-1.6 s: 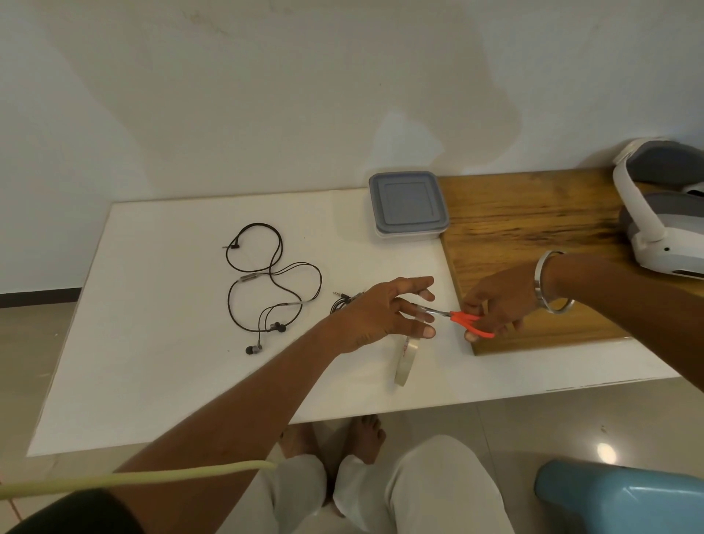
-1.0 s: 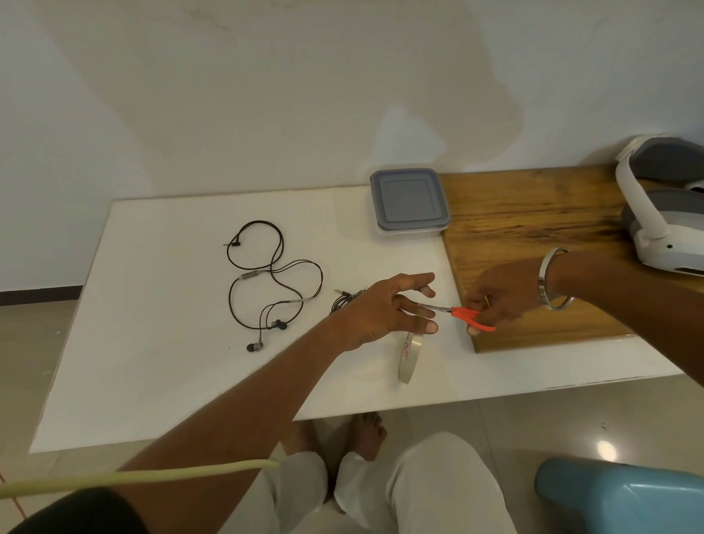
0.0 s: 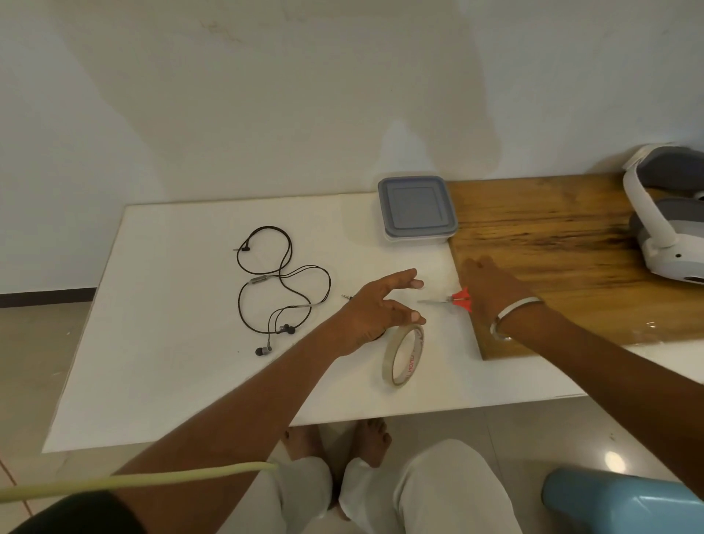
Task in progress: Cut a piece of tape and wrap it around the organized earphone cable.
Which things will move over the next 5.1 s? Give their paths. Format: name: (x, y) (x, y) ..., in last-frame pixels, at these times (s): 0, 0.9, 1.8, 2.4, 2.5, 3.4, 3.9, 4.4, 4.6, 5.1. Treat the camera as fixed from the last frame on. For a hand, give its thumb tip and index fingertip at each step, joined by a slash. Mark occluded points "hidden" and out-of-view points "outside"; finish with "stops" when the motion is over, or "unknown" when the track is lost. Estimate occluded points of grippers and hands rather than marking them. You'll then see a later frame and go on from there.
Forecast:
roll of clear tape: (404, 355) (424, 343) (433, 346) stops
black earphones with straight plug: (363, 322) (363, 322) (363, 322) (363, 322) (363, 322) (363, 322) (370, 318) (370, 308) (358, 292) (357, 302)
small piece of clear tape: (424, 283) hidden hidden hidden hidden (381, 280) (395, 293) (397, 295) (391, 296) (365, 291)
left hand: (417, 321)/(416, 276) (420, 314)/(401, 283) (359, 271)/(357, 238) (350, 280)/(357, 235) (356, 271)/(354, 233) (369, 310)/(368, 295) (378, 335)/(366, 312) (364, 323)/(370, 303) (358, 295)/(365, 299) (344, 289)/(369, 288)
right hand: (453, 302)/(452, 289) (433, 322)/(421, 303) (449, 331)/(418, 315) (381, 252)/(368, 253) (369, 249)/(356, 260) (388, 269)/(383, 270) (404, 281)/(401, 282) (403, 290)/(402, 285) (396, 292)/(397, 285) (369, 291)/(370, 285)

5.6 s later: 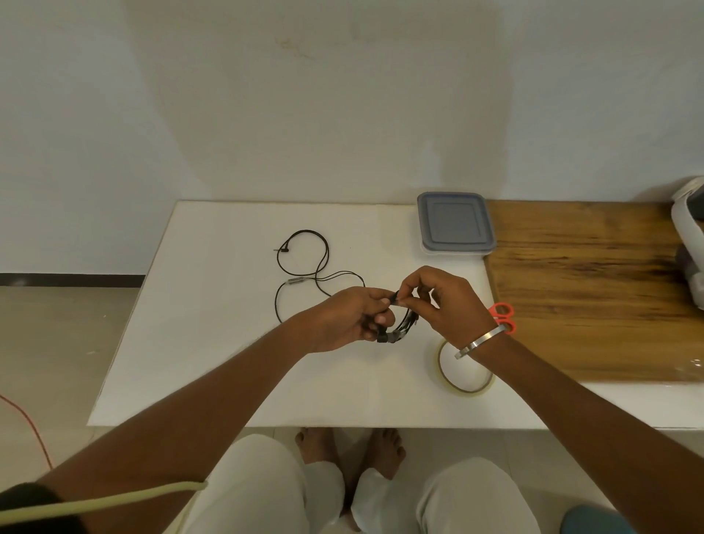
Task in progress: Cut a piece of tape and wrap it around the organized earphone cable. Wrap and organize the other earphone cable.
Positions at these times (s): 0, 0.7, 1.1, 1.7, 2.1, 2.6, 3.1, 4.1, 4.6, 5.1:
black earphones with straight plug: (396, 318) (397, 320) (396, 322) (394, 324) (393, 331) (394, 336) (394, 329) (390, 327) (399, 316) (395, 313)
left hand: (386, 303)/(408, 306) (391, 305)/(407, 311) (387, 308)/(409, 314) (387, 307)/(398, 320) (388, 309)/(395, 321) (396, 316)/(396, 306) (396, 305)/(397, 305) (392, 307)/(389, 307) (363, 281)/(365, 280) (260, 280)/(273, 275)
right hand: (402, 299)/(400, 297) (398, 299)/(398, 291) (396, 300)/(420, 294) (396, 306)/(391, 298) (396, 311)/(391, 304) (399, 318)/(394, 325) (400, 315)/(397, 314) (402, 313)/(394, 309) (398, 289)/(401, 294) (379, 272)/(374, 270)

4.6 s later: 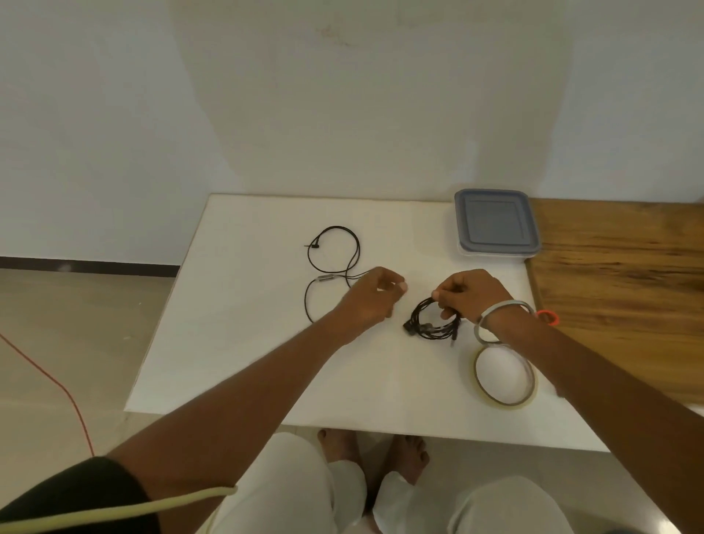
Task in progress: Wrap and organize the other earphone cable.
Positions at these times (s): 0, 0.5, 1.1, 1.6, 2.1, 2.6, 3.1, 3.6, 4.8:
black earphones with angled plug: (337, 274) (337, 274) (327, 290) (321, 289) (309, 282) (291, 285) (251, 338) (219, 400) (237, 364)
left hand: (397, 282)/(398, 280) (290, 276)/(304, 271) (294, 249)/(293, 254) (301, 253)/(301, 261) (271, 248)/(271, 254) (313, 226)/(303, 163) (275, 189)/(316, 221) (257, 265)/(295, 278) (247, 233)/(288, 224)
right hand: (433, 291)/(436, 297) (413, 272)/(407, 270) (330, 245)/(316, 231) (327, 237)/(323, 239) (330, 232)/(327, 233) (322, 191)/(322, 189) (298, 205)/(292, 203) (288, 220)/(277, 226) (274, 328)/(252, 320)

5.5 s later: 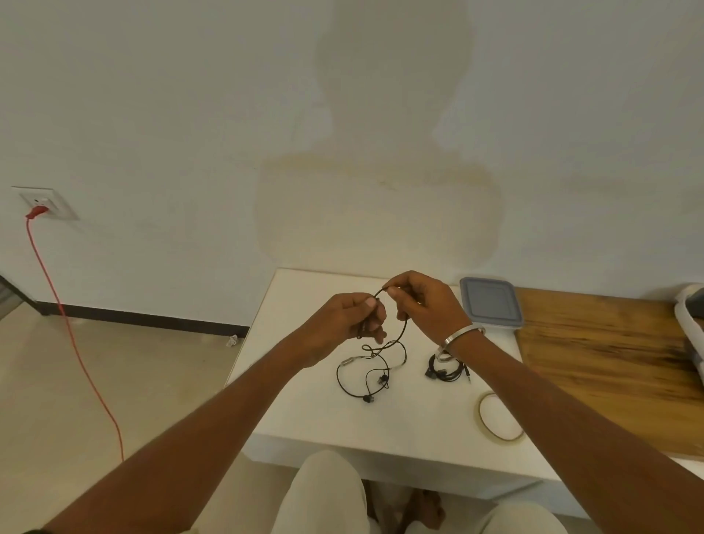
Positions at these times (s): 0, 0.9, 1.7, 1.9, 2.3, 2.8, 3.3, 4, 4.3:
black earphones with angled plug: (375, 346) (360, 347) (408, 321) (400, 315) (371, 293) (365, 308) (381, 315) (363, 318) (376, 317)
left hand: (372, 301)/(384, 322) (365, 269)/(380, 272) (375, 277)/(389, 301) (372, 263)/(389, 285) (360, 246)/(384, 252) (351, 282)/(364, 295) (379, 288)/(395, 306) (359, 285)/(374, 292) (366, 301)/(381, 317)
right hand: (391, 289)/(387, 290) (368, 332)/(358, 335) (393, 266)/(386, 268) (390, 271)/(381, 275) (366, 310)/(356, 325) (377, 318)/(371, 320) (394, 289)/(388, 300) (371, 328)/(367, 338) (388, 295)/(383, 307)

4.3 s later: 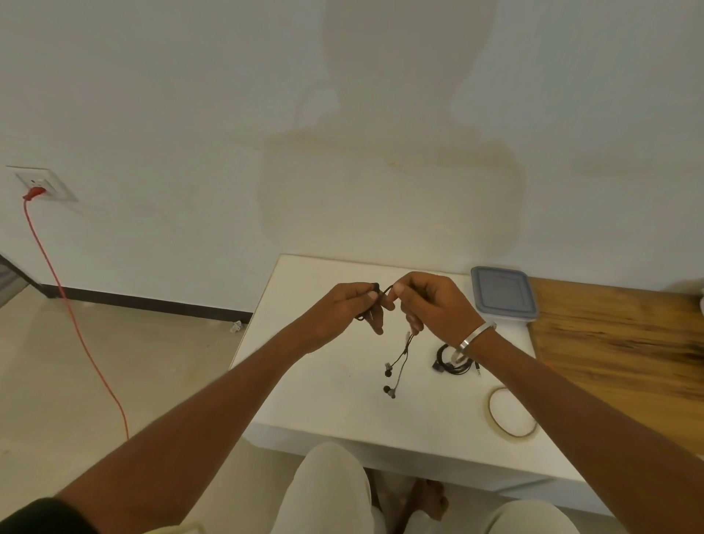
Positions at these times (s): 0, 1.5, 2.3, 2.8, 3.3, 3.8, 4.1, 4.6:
black earphones with angled plug: (384, 308) (366, 287) (381, 300) (381, 311) (368, 294) (367, 295) (388, 296) (382, 309)
left hand: (373, 292)/(389, 309) (373, 290)/(369, 308) (362, 288)/(355, 304) (377, 298)/(365, 311) (361, 270)/(360, 287) (378, 276)/(378, 298) (385, 289)/(385, 322) (389, 270)/(402, 296)
right hand: (397, 285)/(392, 298) (379, 315)/(374, 319) (419, 302)/(416, 298) (403, 310)/(401, 305) (410, 359)/(406, 354) (387, 304)/(379, 294) (396, 290)/(388, 295) (401, 285)/(391, 295)

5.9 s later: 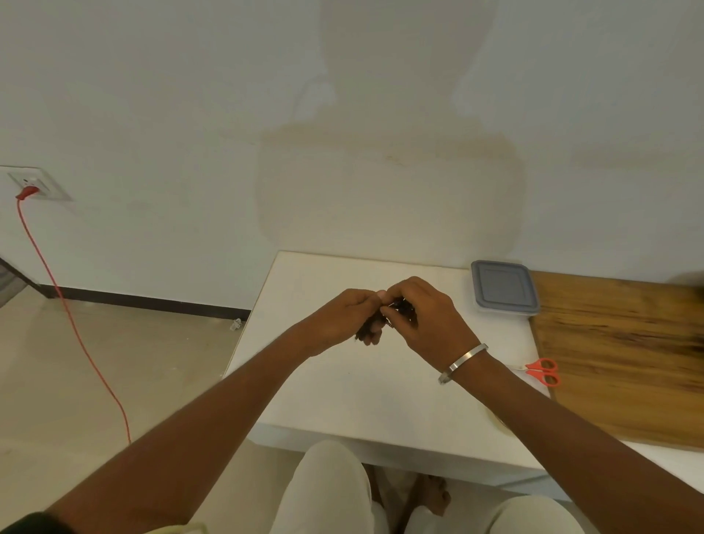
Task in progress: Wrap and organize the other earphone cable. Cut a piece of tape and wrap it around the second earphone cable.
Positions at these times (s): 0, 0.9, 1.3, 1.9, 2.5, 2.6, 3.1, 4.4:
roll of clear tape: (503, 416) (503, 416) (503, 416) (503, 416) (503, 416) (503, 416) (503, 416) (520, 410)
black earphones with angled plug: (385, 316) (381, 310) (388, 310) (402, 327) (406, 346) (408, 349) (423, 368) (437, 369)
left hand: (386, 293)/(385, 323) (371, 282)/(365, 305) (370, 289)/(381, 300) (381, 322)/(382, 296) (401, 325)/(412, 309) (405, 328)/(411, 308) (422, 346)/(445, 353) (488, 402)/(479, 392)
right hand: (384, 308)/(385, 301) (391, 313)/(385, 320) (404, 295)/(396, 306) (404, 310)/(405, 316) (410, 324)/(405, 328) (411, 328)/(408, 331) (518, 382)/(512, 366) (501, 372)/(498, 375)

